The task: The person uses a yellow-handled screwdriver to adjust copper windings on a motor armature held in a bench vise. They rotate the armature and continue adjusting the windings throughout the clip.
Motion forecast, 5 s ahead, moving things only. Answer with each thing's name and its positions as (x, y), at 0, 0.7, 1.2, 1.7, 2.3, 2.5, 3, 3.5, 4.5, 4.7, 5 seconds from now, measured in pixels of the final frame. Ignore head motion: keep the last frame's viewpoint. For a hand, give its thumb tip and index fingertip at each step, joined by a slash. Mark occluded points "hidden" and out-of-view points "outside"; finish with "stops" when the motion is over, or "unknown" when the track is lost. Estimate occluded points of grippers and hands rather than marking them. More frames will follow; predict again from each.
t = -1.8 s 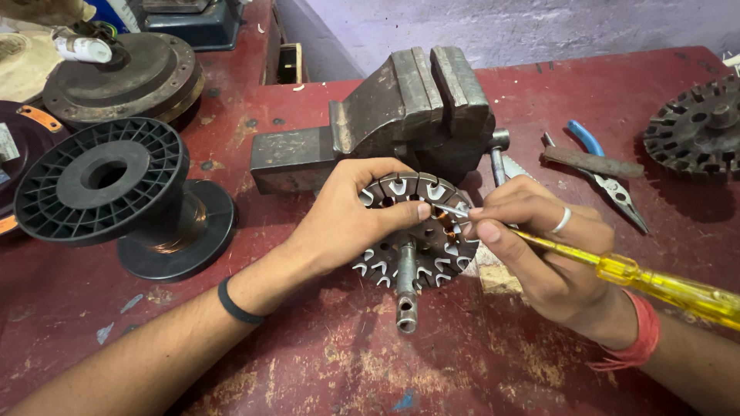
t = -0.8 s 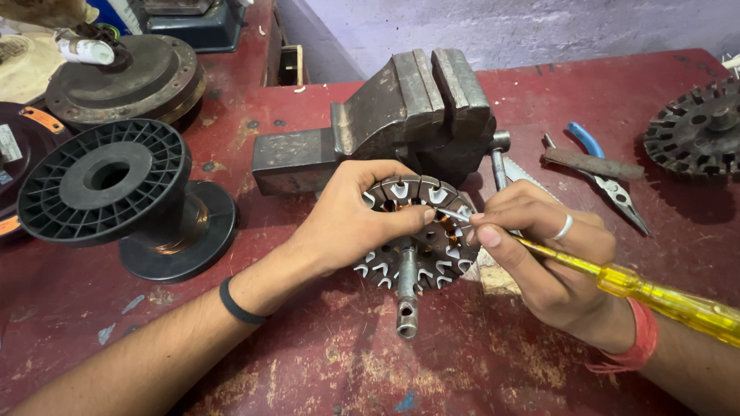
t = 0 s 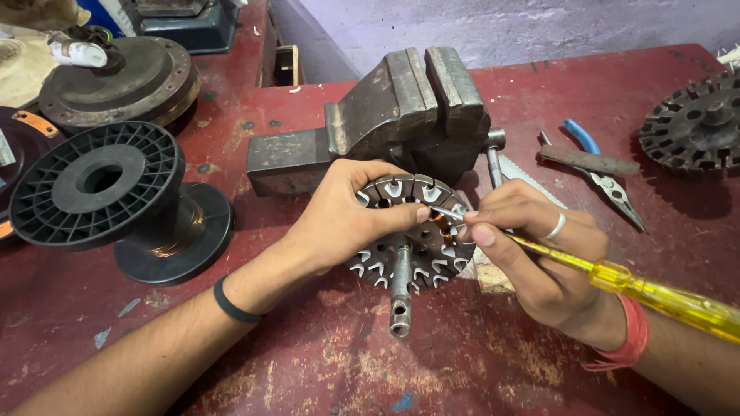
motor armature with copper windings and white inserts: (407, 236) (409, 236) (407, 247) (402, 248) (400, 250) (401, 250) (403, 248) (403, 249) (401, 251) (403, 250) (404, 245)
yellow-handled screwdriver: (606, 275) (655, 281) (590, 188) (544, 188) (530, 192) (529, 192) (533, 193) (529, 193) (546, 190) (549, 191) (589, 189)
left hand: (425, 212)/(425, 196) (412, 207)/(421, 201) (404, 210)/(416, 206) (398, 209)/(412, 208) (393, 208)/(410, 208) (394, 209)/(411, 207) (396, 204)/(410, 207) (397, 203)/(411, 206) (402, 213)/(414, 209) (403, 213)/(413, 207) (403, 204)/(413, 200)
right hand: (480, 228)/(476, 223) (526, 212)/(519, 206) (494, 194)/(476, 190) (478, 189)/(462, 191) (475, 196)/(459, 195) (474, 196)/(456, 195) (479, 198)/(464, 194) (473, 191)/(459, 188) (482, 196)/(463, 196) (472, 195)/(459, 194) (508, 182)/(497, 179)

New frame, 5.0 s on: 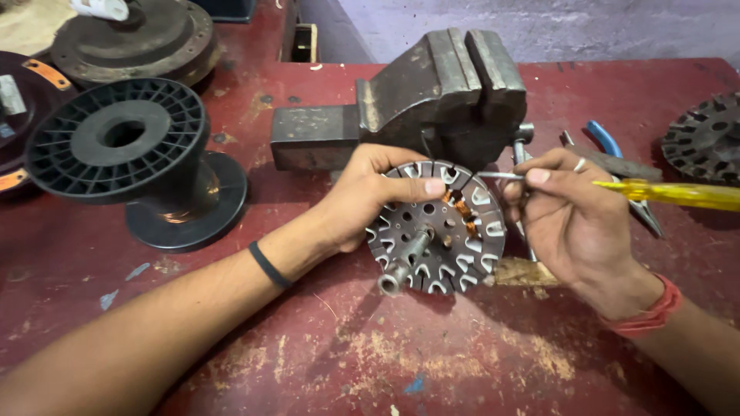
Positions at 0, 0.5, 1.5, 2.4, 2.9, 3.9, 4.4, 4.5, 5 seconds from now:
motor armature with copper windings and white inserts: (434, 229) (436, 215) (437, 217) (438, 214) (437, 214) (441, 218) (439, 222) stops
yellow-handled screwdriver: (627, 188) (637, 242) (628, 260) (632, 262) (628, 258) (685, 285) (638, 301) (637, 301) (629, 310)
left hand: (438, 187)/(446, 185) (443, 180)/(443, 169) (448, 182)/(444, 173) (449, 185)/(445, 175) (450, 185)/(445, 173) (451, 191)/(434, 182) (461, 198)/(461, 161) (459, 203)/(468, 177) (463, 205)/(453, 197)
right hand: (542, 175)/(531, 171) (520, 198)/(522, 189) (505, 213)/(504, 204) (502, 208)/(504, 194) (501, 208)/(500, 194) (541, 211)/(546, 203) (507, 227)/(512, 212) (506, 230)/(507, 214) (502, 239)/(506, 228)

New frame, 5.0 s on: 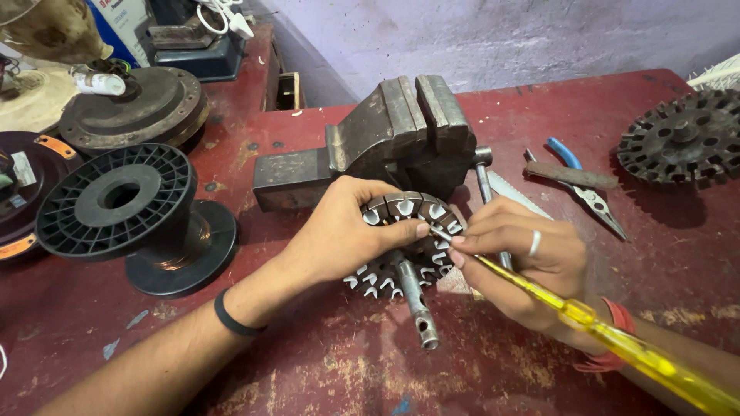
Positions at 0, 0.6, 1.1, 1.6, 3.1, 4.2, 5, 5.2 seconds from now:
motor armature with copper windings and white inserts: (402, 248) (413, 254) (405, 251) (400, 245) (407, 270) (403, 279) (411, 277) (415, 276)
yellow-handled screwdriver: (577, 313) (603, 326) (582, 323) (593, 284) (570, 340) (546, 366) (529, 310) (539, 314)
left hand: (425, 229)/(418, 222) (436, 247)/(427, 225) (426, 234)/(419, 224) (410, 226)/(413, 218) (373, 251)/(385, 247) (372, 251)/(390, 240) (395, 227)/(410, 217) (401, 187)/(417, 194)
right hand: (462, 257)/(461, 248) (484, 270)/(474, 255) (468, 261)/(467, 252) (472, 243)/(466, 234) (468, 268)/(465, 257) (436, 304)/(432, 289) (419, 261)/(409, 205) (436, 242)/(430, 203)

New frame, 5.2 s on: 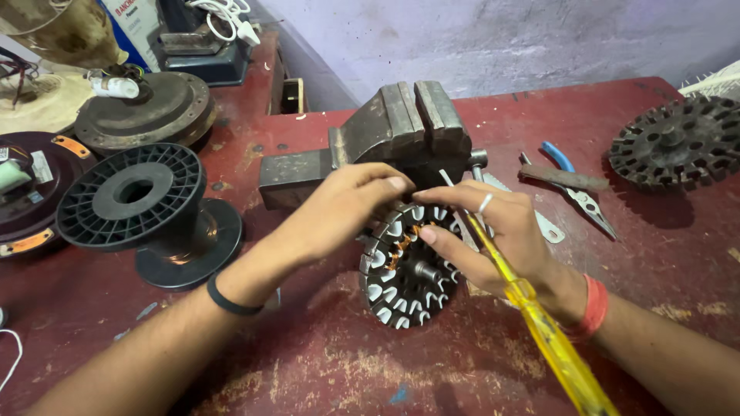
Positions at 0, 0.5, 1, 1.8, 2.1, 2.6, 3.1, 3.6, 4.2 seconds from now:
motor armature with copper windings and white inserts: (410, 266) (391, 275) stops
yellow-handled screwdriver: (523, 298) (634, 74) (536, 151) stops
steel vise handle bar: (482, 194) (482, 194) (482, 194) (487, 199) (486, 194) (476, 183) (459, 115) (464, 108) (499, 146)
left hand: (399, 183)/(414, 190) (410, 186)/(402, 169) (396, 128)/(384, 87) (435, 94)/(421, 72) (436, 93)/(422, 71) (434, 93)/(421, 72) (435, 91)/(421, 71) (435, 88)/(422, 70) (431, 87)/(420, 70)
right hand: (431, 235)/(425, 199) (549, 131)/(544, 175) (537, 176)/(556, 197) (500, 284)/(474, 150) (491, 262)/(480, 136) (492, 249)/(474, 130) (474, 176)/(470, 133) (472, 43)/(465, 50) (511, 201)/(477, 206)

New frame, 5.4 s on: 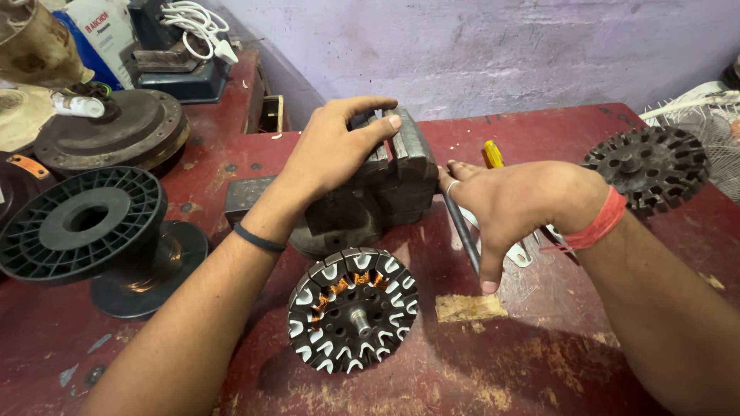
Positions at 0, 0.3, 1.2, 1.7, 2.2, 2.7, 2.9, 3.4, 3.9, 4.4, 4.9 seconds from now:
steel vise handle bar: (462, 231) (464, 227) (445, 171) (444, 167) (452, 123) (459, 241) (457, 241) (456, 242) (442, 178) (432, 143) (435, 133)
left hand: (395, 121)/(389, 102) (381, 112)/(380, 102) (382, 112)/(381, 105) (388, 117)/(384, 102) (381, 109)/(386, 102) stops
right hand: (496, 288)/(440, 176) (489, 281)/(461, 201) (448, 192)/(442, 174) (444, 148)/(429, 138) (455, 139)/(442, 116) (485, 301)/(447, 267) (477, 268)/(440, 216) (476, 312)/(443, 158) (449, 228)/(443, 166) (445, 198)/(446, 170) (419, 46)/(409, 88)

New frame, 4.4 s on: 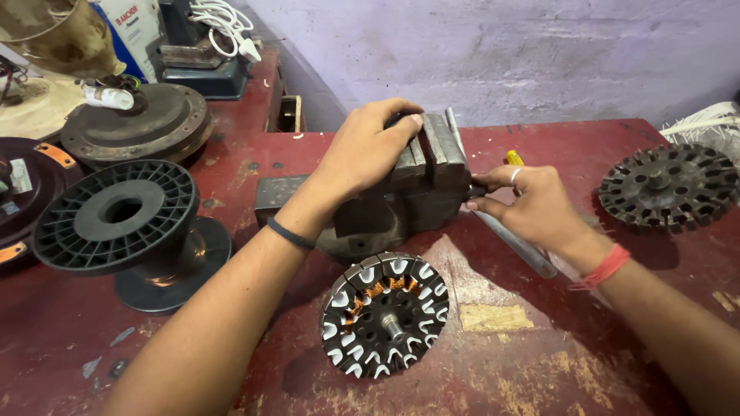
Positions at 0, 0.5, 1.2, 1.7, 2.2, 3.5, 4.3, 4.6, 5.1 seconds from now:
steel vise handle bar: (460, 150) (460, 140) (488, 233) (482, 216) (469, 175) (484, 239) (471, 170) (471, 161) (489, 240)
right hand: (472, 206)/(474, 178) (449, 55)/(436, 96) (463, 311)/(467, 295) (476, 211)/(485, 186) (457, 116)/(448, 133) (520, 295)/(482, 273) (488, 122)/(485, 119) (477, 69)/(454, 98) (466, 274)/(474, 271)

